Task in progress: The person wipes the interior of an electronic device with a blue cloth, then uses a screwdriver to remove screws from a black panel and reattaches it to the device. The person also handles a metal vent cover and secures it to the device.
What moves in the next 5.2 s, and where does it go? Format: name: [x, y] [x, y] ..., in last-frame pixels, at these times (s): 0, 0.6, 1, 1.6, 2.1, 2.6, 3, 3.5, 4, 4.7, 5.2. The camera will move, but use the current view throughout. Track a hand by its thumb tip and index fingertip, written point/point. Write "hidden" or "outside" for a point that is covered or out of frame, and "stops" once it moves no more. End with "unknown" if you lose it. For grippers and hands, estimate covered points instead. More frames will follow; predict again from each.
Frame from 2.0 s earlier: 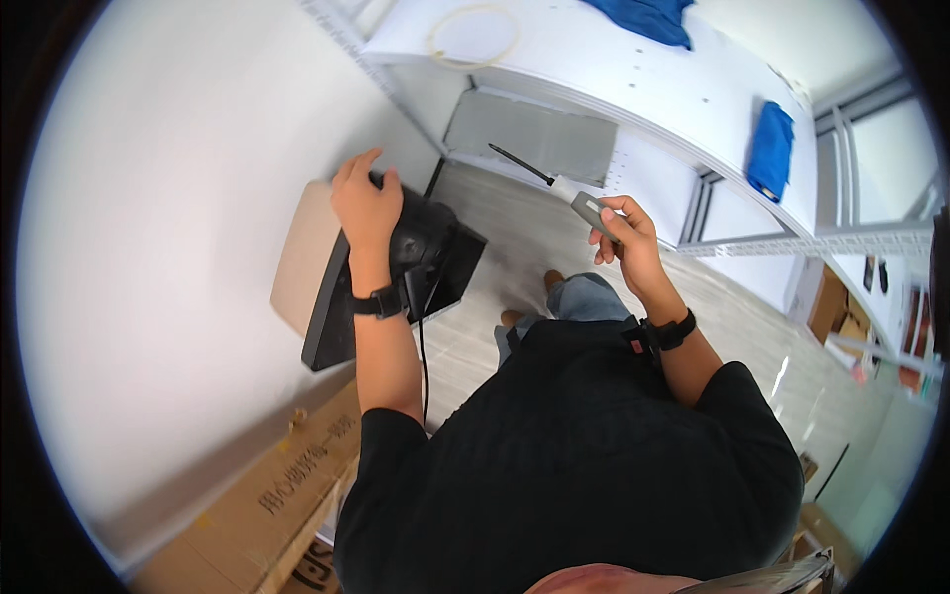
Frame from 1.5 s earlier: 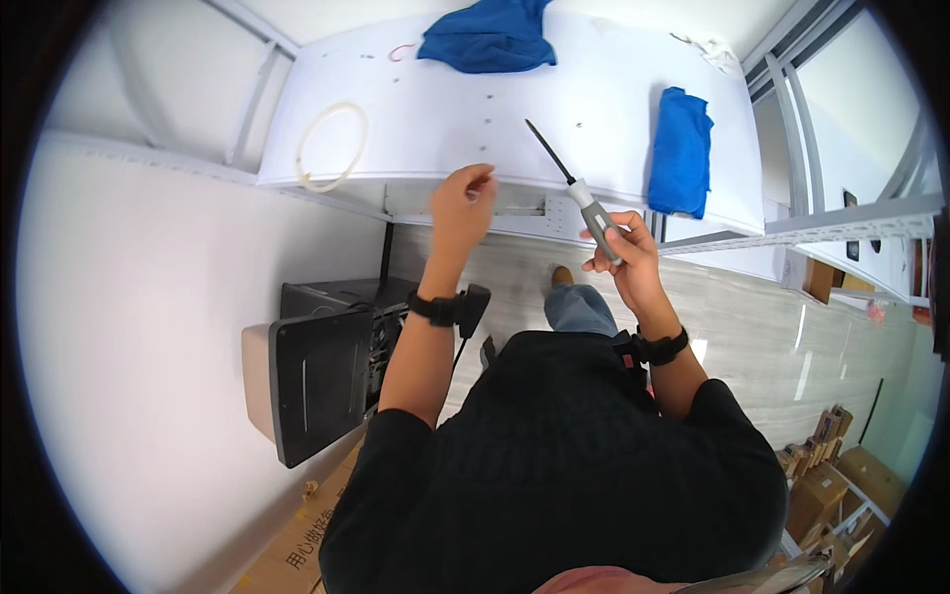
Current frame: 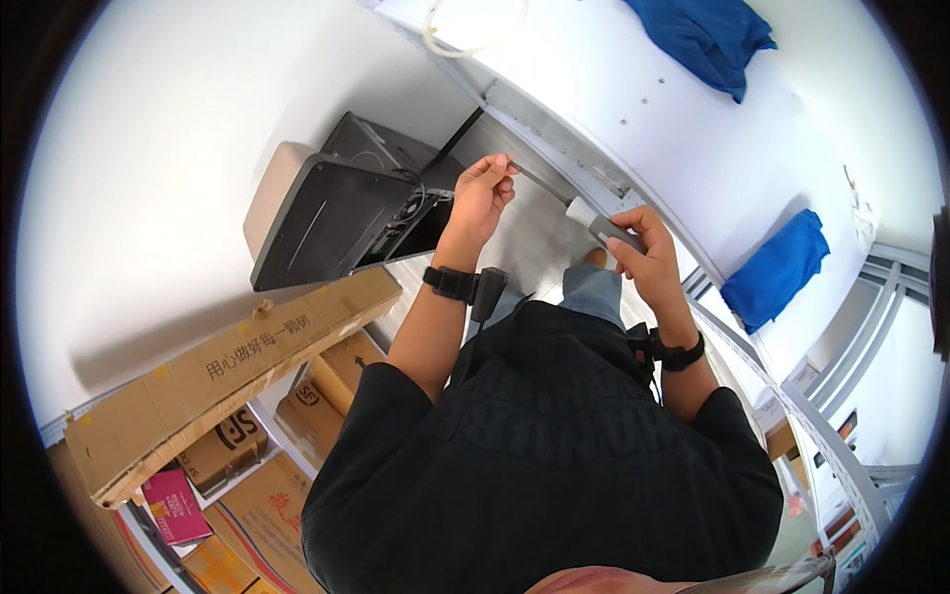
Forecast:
gray and white screwdriver: [583, 214] [440, 258] [440, 244] [443, 217] [427, 218] [420, 214] [418, 212] [422, 213] [421, 213] [417, 216] [496, 231]
small metal screw: [509, 162] [392, 234] [390, 206] [395, 172] [373, 180] [374, 180] [371, 179] [375, 178] [375, 178] [370, 182] hidden
left hand: [499, 156]/[507, 160] [410, 219]/[415, 223] [399, 200]/[409, 201] [421, 193]/[421, 176] [421, 181]/[414, 173] [416, 181]/[409, 177] [417, 183]/[412, 175] [418, 181]/[413, 176] [420, 180]/[415, 174] [422, 180]/[418, 175] [444, 174]/[439, 168]
right hand: [612, 242]/[615, 225] [459, 281]/[464, 260] [449, 267]/[455, 249] [452, 241]/[459, 224] [436, 240]/[444, 224] [429, 243]/[438, 220] [433, 239]/[444, 213] [437, 231]/[452, 219] [441, 226]/[448, 218] [436, 225]/[436, 226] [508, 254]/[515, 243]

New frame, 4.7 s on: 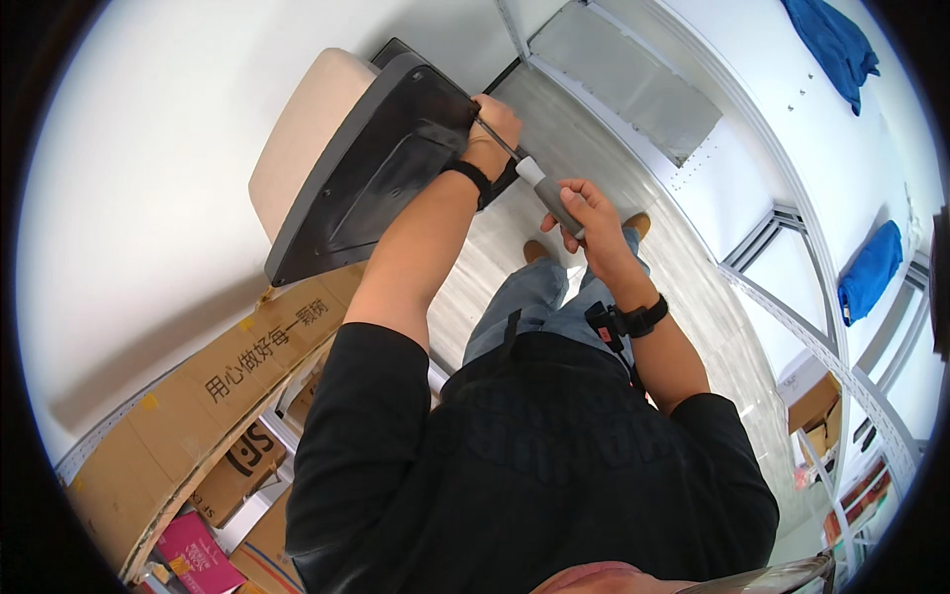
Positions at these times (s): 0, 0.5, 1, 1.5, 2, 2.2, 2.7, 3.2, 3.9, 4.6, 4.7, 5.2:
gray and white screwdriver: [531, 172] [649, 203] [814, 194] [836, 192] [762, 139] [704, 148] [541, 253] [419, 338] [389, 328] [361, 315] stops
small metal screw: [810, 74] [810, 74] [810, 74] [799, 75] [707, 42] [602, 76] [412, 249] [327, 332] [306, 300] [290, 286] stops
left hand: [504, 128]/[494, 120] [541, 122]/[533, 113] [778, 78]/[777, 66] [789, 73]/[787, 66] [673, 40]/[681, 44] [573, 82]/[585, 82] [410, 233]/[422, 228] [336, 311]/[341, 308] [315, 273]/[329, 272] [314, 251]/[288, 230] stops
right hand: [566, 188]/[554, 188] [671, 235]/[665, 220] [817, 232]/[811, 216] [839, 228]/[832, 214] [789, 180]/[777, 157] [746, 181]/[728, 156] [588, 279]/[576, 248] [448, 357]/[445, 336] [414, 363]/[414, 332] [383, 349]/[387, 318] [383, 347]/[389, 313] [385, 343]/[388, 322]

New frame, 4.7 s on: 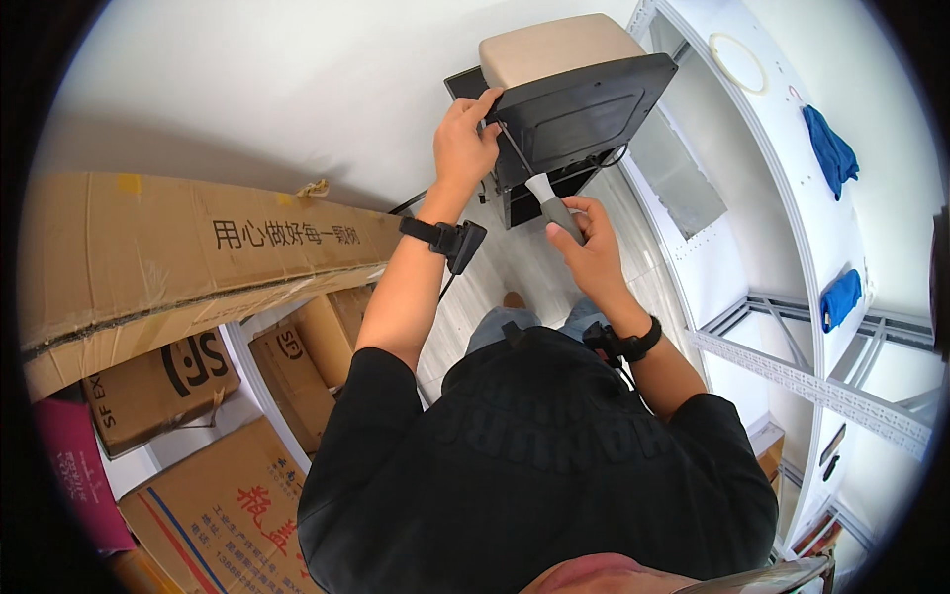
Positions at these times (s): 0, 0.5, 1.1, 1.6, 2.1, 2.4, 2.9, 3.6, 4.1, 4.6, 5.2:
gray and white screwdriver: [542, 189] [540, 185] [542, 188] [539, 186] [540, 186] [541, 184] [536, 185] [545, 188] [576, 210] [617, 212] [634, 205]
right hand: [548, 230]/[564, 203] [563, 221]/[567, 207] [561, 207]/[563, 202] [544, 215]/[558, 197] [563, 200]/[558, 190] [563, 200]/[554, 193] [558, 195]/[546, 193] [559, 204]/[553, 196] [590, 227]/[587, 217] [630, 230]/[625, 220] [645, 232]/[641, 213]

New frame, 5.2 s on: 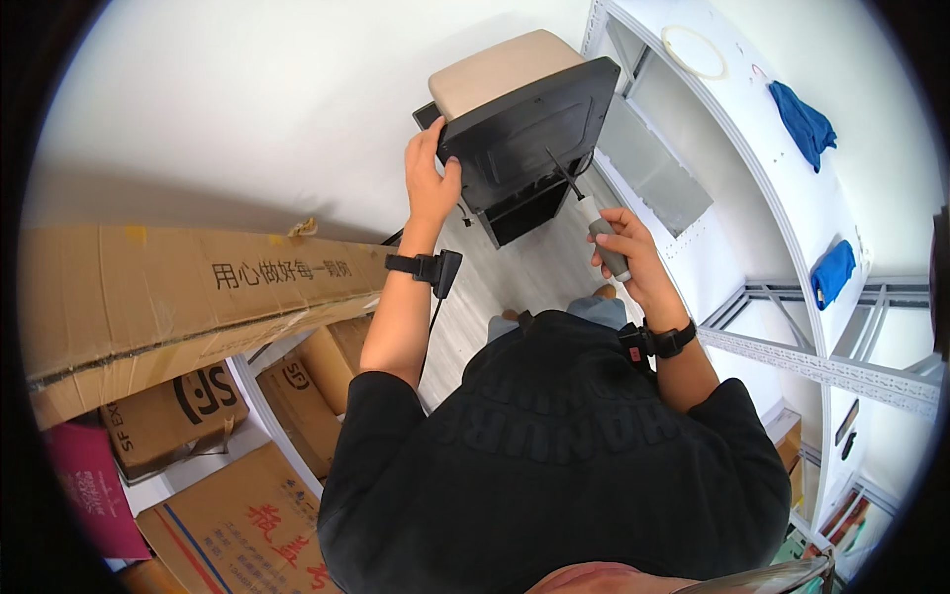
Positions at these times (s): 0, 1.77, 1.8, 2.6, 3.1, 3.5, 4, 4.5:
gray and white screwdriver: [589, 211] [792, 193] [789, 189] [697, 183] [586, 248] [529, 253] [509, 247] [502, 241]
small metal screw: hidden [763, 134] [760, 130] [634, 144] [519, 225] [477, 210] [472, 196] [469, 191]
left hand: [448, 157]/[445, 121] [762, 131]/[759, 135] [759, 126]/[757, 132] [626, 139]/[634, 144] [511, 221]/[518, 225] [471, 207]/[483, 210] [462, 203]/[449, 193] [468, 191]/[458, 182]
right hand: [602, 235]/[598, 217] [798, 216]/[795, 201] [797, 213]/[793, 197] [721, 203]/[703, 183] [610, 266]/[598, 244] [542, 270]/[543, 262] [520, 261]/[518, 258] [512, 256]/[510, 252]

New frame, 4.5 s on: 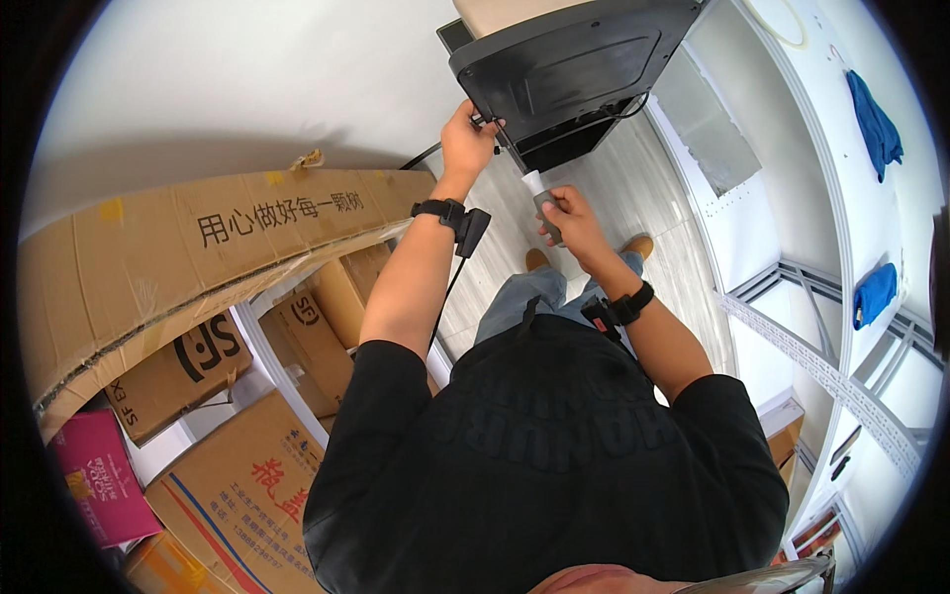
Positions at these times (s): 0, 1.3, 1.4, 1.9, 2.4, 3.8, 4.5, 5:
gray and white screwdriver: [534, 184] [533, 180] [533, 180] [532, 181] [533, 181] [536, 174] [591, 201] [679, 185]
left hand: [497, 122]/[486, 111] [497, 121]/[485, 109] [498, 123]/[486, 110] [498, 124]/[486, 109] [499, 123]/[487, 109] [490, 120]/[479, 104] [492, 113]/[479, 98] [564, 155]/[559, 154]
right hand: [544, 203]/[542, 198] [545, 198]/[548, 202] [545, 196]/[545, 203] [541, 192]/[542, 202] [541, 192]/[546, 196] [544, 182]/[547, 187] [599, 216]/[601, 217] [684, 211]/[681, 200]

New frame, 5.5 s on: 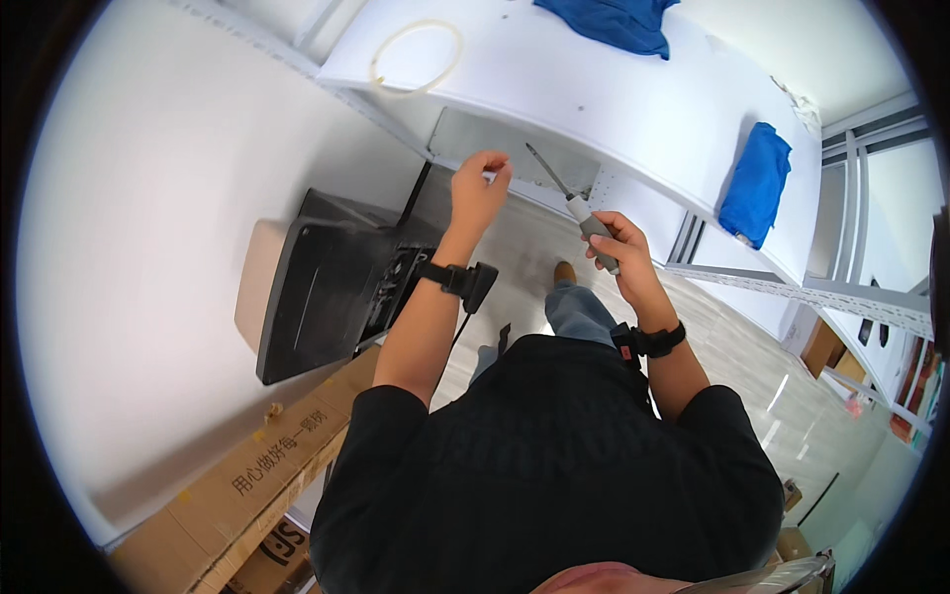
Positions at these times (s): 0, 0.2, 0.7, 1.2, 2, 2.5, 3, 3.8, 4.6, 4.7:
gray and white screwdriver: [579, 208] [619, 185] [628, 180] [508, 219] [421, 342] [409, 372] [402, 367] stops
small metal screw: [580, 107] [580, 107] [572, 109] [427, 202] [372, 352] [363, 352] [358, 346] stops
left hand: [508, 166]/[503, 156] [566, 128]/[560, 112] [568, 114]/[564, 112] [422, 205]/[431, 204] [376, 348]/[383, 345] [367, 350]/[372, 345] [365, 344]/[370, 343] [361, 348]/[348, 340] stops
right hand: [594, 236]/[589, 219] [634, 212]/[627, 196] [645, 205]/[637, 188] [538, 232]/[521, 219] [439, 347]/[431, 336] [416, 382]/[418, 369] [410, 381]/[416, 369] [413, 386]/[423, 368] [408, 377]/[419, 376] [406, 379]/[418, 379]

